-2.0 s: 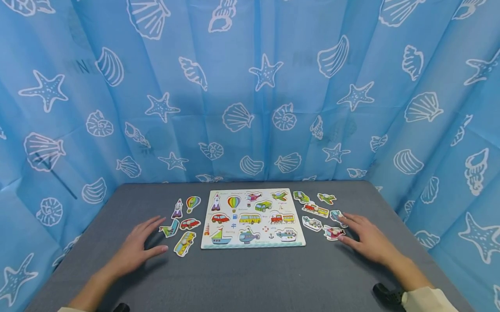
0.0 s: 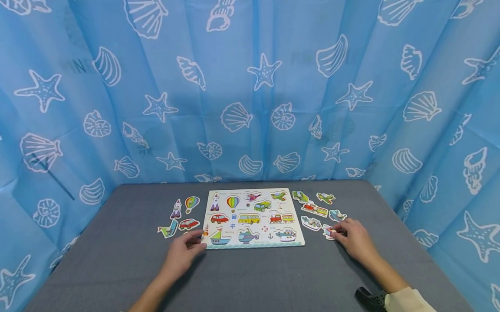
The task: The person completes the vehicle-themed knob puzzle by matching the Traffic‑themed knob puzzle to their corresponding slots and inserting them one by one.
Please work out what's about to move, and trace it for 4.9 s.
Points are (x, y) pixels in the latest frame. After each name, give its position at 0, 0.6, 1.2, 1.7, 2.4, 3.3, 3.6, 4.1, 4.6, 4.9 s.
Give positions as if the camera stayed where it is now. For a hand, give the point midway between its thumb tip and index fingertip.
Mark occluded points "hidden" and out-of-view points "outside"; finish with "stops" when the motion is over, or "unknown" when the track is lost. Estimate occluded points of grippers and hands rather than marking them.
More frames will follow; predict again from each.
pink helicopter puzzle piece: (330, 232) (328, 226) (308, 210) (292, 204) (270, 200) (254, 197) stops
right hand: (337, 233) (335, 227) (315, 212) (300, 203) (275, 200) (261, 196) (257, 196) stops

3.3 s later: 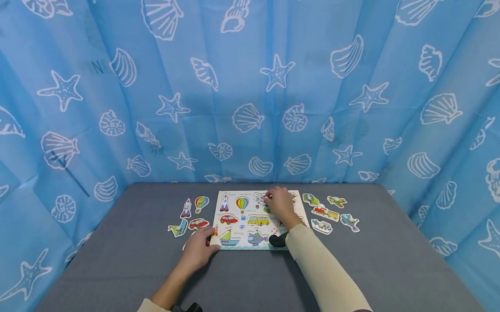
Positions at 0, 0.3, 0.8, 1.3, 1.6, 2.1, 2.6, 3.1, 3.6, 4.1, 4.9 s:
right hand: (270, 198) (267, 197) (267, 196) (265, 197) (266, 197) (274, 197) (291, 202) (307, 209) (313, 204) (315, 199) (314, 198)

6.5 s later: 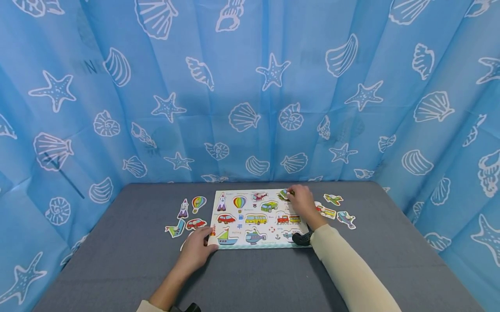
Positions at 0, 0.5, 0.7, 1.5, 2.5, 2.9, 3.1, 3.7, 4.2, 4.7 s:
green truck puzzle piece: (287, 194) (278, 199) (276, 200) (268, 206) stops
right hand: (292, 193) (284, 197) (281, 198) (272, 206) (272, 206) (278, 205) (286, 208) (307, 219) (318, 221) (322, 224)

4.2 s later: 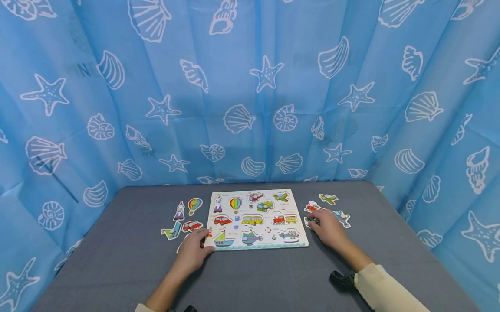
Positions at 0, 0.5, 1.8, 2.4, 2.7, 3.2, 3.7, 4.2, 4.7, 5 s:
white ship puzzle piece: (310, 223) (312, 224) (301, 231) (290, 235) stops
right hand: (313, 221) (317, 224) (307, 231) (297, 235) (293, 236) (292, 236) (291, 236) (292, 224) (302, 209) (309, 203)

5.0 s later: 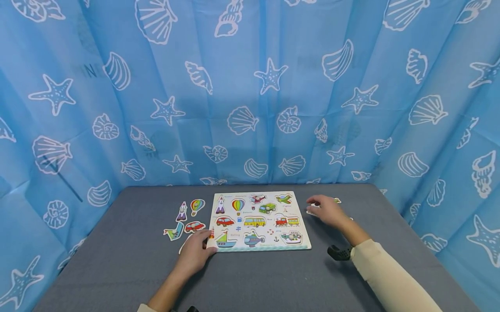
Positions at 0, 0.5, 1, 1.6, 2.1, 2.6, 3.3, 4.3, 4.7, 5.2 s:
red train puzzle piece: (320, 212) (320, 212) (318, 211) (319, 212) (318, 213) (309, 217) (293, 222) (287, 221) stops
right hand: (312, 206) (318, 208) (321, 212) (325, 213) (324, 214) (314, 218) (297, 223) (289, 223) (290, 222) (303, 220)

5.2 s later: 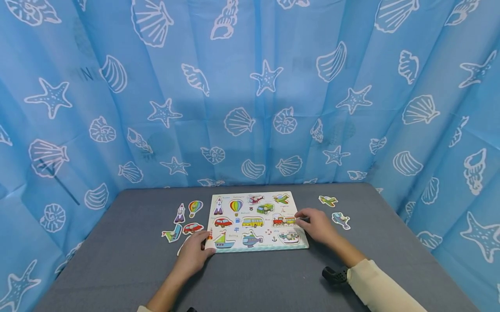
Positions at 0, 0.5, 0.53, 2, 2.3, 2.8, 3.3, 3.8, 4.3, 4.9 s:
blue submarine puzzle piece: (341, 220) hidden hidden (339, 220) (334, 220) (319, 223) (301, 224) (284, 228) (269, 232) (254, 238)
right hand: (300, 220) (321, 214) (322, 214) (346, 220) (340, 221) (325, 221) (307, 222) (291, 227) (275, 231) (260, 237)

